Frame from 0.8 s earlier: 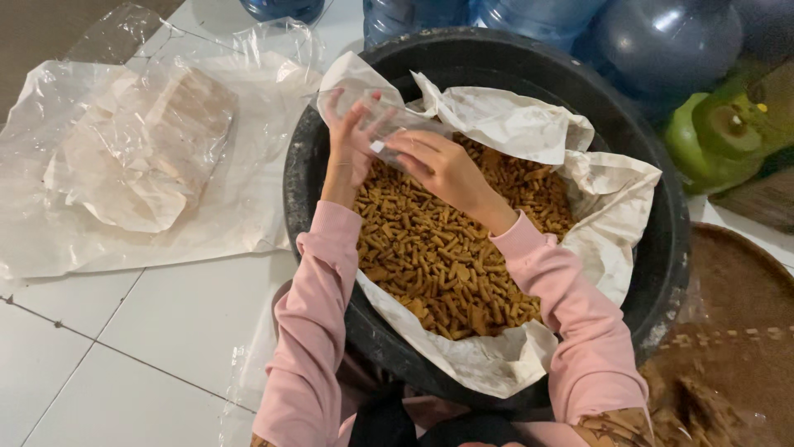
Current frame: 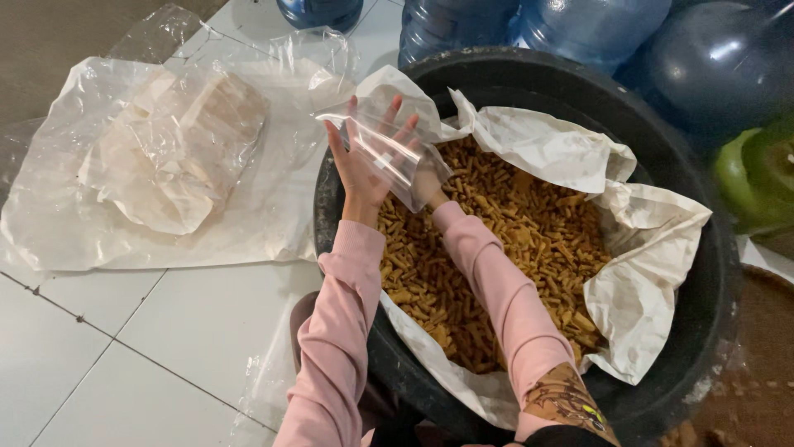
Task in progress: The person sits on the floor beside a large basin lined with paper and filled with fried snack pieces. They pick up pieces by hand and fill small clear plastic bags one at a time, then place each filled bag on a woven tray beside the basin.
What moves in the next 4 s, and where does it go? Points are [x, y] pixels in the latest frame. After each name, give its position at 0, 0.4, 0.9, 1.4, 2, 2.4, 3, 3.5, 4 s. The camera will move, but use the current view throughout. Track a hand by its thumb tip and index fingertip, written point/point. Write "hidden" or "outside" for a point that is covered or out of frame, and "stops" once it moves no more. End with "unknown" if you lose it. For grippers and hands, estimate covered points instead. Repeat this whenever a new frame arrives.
small clear plastic bag: [387, 151] [396, 155] [434, 164] [463, 185] [463, 192] [474, 190] [463, 176] [458, 177] [424, 159]
handful of fried snack sticks: hidden hidden hidden hidden [536, 219] [536, 194] [501, 163] [459, 185] [424, 156]
left hand: [324, 124]/[356, 94] [330, 123]/[360, 93] [382, 127]/[398, 97] [437, 157]/[425, 165] [440, 154]/[456, 174] [439, 153]/[470, 181] [424, 152]/[455, 181] [420, 156]/[455, 181] [385, 150]/[439, 146]
right hand: [395, 184]/[397, 135] [397, 144]/[403, 118] [423, 188]/[415, 173] [514, 240]/[501, 233] [518, 203]/[502, 200] [518, 171]/[510, 184] [507, 129]/[501, 129] [484, 153]/[488, 141] [551, 141]/[556, 132]

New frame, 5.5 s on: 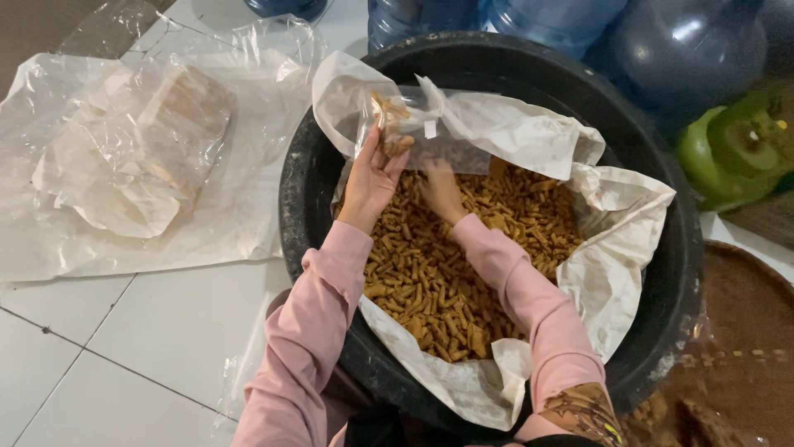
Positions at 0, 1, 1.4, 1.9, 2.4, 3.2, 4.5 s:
small clear plastic bag: [428, 130] [426, 111] [423, 88] [419, 78] [447, 103] [492, 147] [489, 171]
handful of fried snack sticks: [391, 124] [389, 127] [389, 121] [400, 130] [414, 146] [457, 176] hidden
handful of fried snack sticks: hidden hidden hidden hidden [499, 180] [586, 138] [488, 182]
left hand: [372, 133]/[382, 124] [371, 134]/[379, 127] [371, 134]/[382, 125] [384, 138]/[385, 119] [400, 139]/[406, 125] [453, 182]/[454, 152] [459, 194]/[465, 158]
right hand: [415, 175]/[417, 147] [393, 160]/[415, 130] [388, 147]/[403, 120] [400, 147]/[406, 130] [493, 162]/[482, 165] [579, 125]/[558, 121] [545, 166]/[531, 162]

